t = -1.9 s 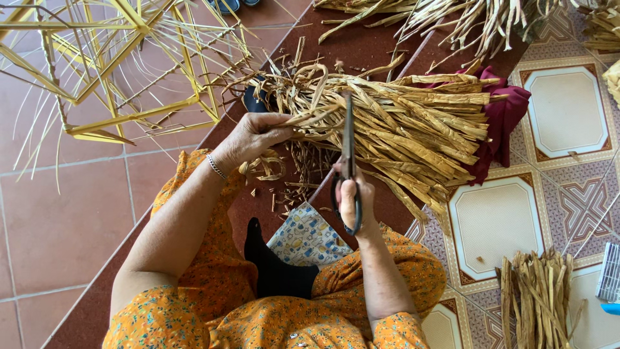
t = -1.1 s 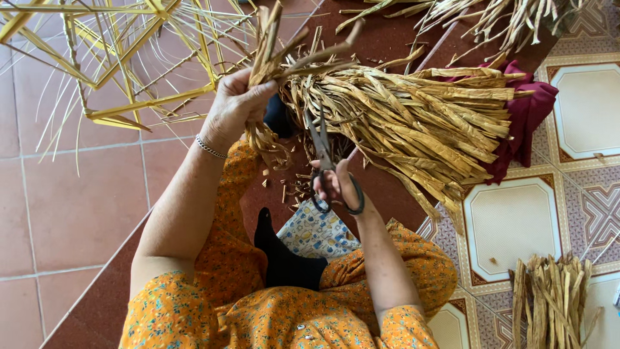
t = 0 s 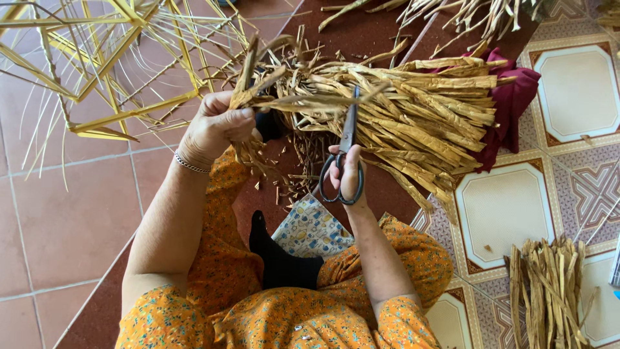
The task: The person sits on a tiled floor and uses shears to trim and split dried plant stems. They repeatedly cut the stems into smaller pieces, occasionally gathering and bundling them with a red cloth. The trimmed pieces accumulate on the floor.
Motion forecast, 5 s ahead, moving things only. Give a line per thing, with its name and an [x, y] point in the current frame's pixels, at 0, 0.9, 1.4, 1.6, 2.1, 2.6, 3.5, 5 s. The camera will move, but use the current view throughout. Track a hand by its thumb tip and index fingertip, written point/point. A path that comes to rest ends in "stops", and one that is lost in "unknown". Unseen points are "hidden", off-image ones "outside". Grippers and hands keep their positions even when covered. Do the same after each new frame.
black-handled metal shears: [347, 145] [384, 172] [368, 183] [385, 190] [462, 220] [462, 220] [359, 176] [372, 175]
bunch of dried plant stems: [247, 97] [276, 85] [358, 120] [421, 149] [514, 263] [529, 345] hidden hidden
left hand: [247, 111]/[246, 118] [284, 96]/[288, 87] [355, 139]/[357, 136] [404, 173]/[401, 166] [410, 213]/[433, 187] [343, 185]/[347, 177] [327, 158]/[331, 154] [316, 179]/[317, 182]
right hand: [361, 150]/[330, 149] [363, 174]/[380, 176] [349, 201]/[369, 183] [340, 202]/[368, 181] [555, 295]/[548, 282] outside [341, 213]/[352, 201] [358, 216]/[342, 207]

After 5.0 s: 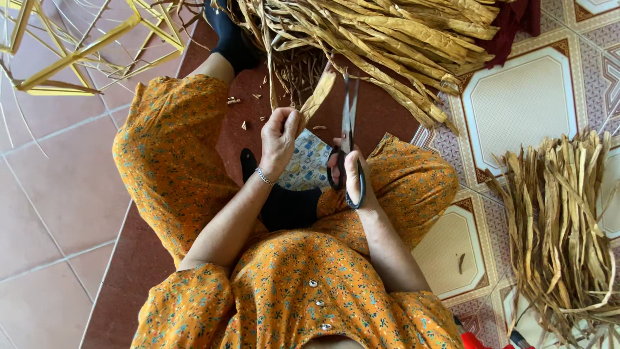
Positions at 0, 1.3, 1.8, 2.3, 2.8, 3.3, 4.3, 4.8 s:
black-handled metal shears: [348, 141] [347, 143] [419, 127] [477, 120] [411, 119] [390, 126] [343, 131] [332, 139]
bunch of dried plant stems: [302, 112] [307, 117] [311, 129] [375, 90] [308, 119] [311, 125] [303, 116] [285, 93]
left hand: [299, 114]/[301, 117] [316, 123]/[316, 125] [327, 135]/[325, 131] [384, 93]/[397, 80] [324, 133]/[323, 126] [322, 135]/[324, 131] [329, 136]/[328, 127] [299, 102]/[302, 105]
right hand: [353, 154]/[336, 142] [339, 155]/[331, 151] [390, 145]/[367, 138] [425, 168]/[411, 136] [366, 128]/[380, 116] [350, 120]/[371, 99] [339, 121]/[352, 99] [337, 131]/[352, 111]

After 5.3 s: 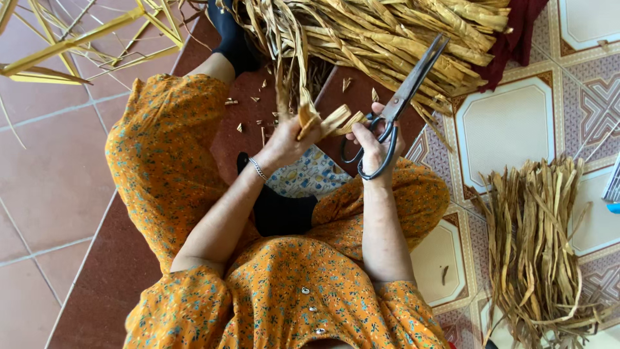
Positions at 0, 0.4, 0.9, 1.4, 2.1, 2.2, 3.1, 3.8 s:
black-handled metal shears: [391, 111] [369, 113] [338, 142] [337, 144] [328, 150] [329, 150] [355, 118] [370, 109]
bunch of dried plant stems: [308, 118] [300, 103] [299, 104] [298, 100] [298, 103] [299, 104] [307, 114] [309, 115]
left hand: [320, 134]/[321, 130] [316, 123]/[314, 117] [312, 120]/[314, 118] [311, 117]/[313, 121] [316, 123]/[316, 125] [316, 125]/[318, 125] [315, 131]/[312, 125] [328, 136]/[330, 130]
right hand: [357, 125]/[371, 106] [350, 132]/[354, 117] [334, 159]/[332, 140] [333, 160]/[330, 147] [323, 166]/[332, 140] [323, 165]/[331, 140] [318, 137]/[337, 119] [344, 127]/[356, 108]

